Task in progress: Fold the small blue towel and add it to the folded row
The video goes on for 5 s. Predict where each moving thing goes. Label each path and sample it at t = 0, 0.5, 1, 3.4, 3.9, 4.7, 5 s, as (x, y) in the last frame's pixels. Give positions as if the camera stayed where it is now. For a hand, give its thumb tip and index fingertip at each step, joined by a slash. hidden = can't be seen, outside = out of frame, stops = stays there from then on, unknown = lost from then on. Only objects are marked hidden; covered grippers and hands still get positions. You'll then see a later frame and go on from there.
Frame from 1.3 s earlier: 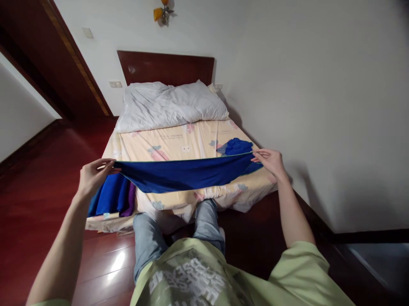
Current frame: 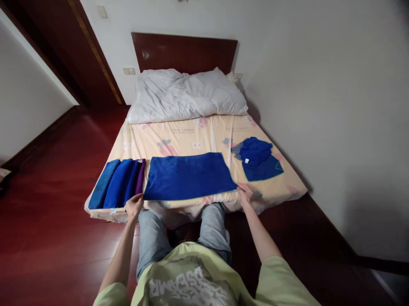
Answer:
left hand: (142, 196)/(142, 195) (143, 207)/(148, 203) (144, 209)/(148, 203) (158, 159)/(159, 159) (159, 155)/(159, 154) (157, 223)/(152, 212) (158, 225)/(157, 217)

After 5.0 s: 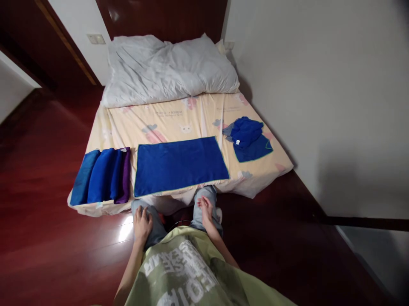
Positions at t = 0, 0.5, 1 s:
left hand: (149, 214)/(148, 206) (149, 214)/(148, 208) (167, 168)/(171, 168)
right hand: (201, 198)/(201, 196) (185, 189)/(187, 189) (185, 186)/(186, 187)

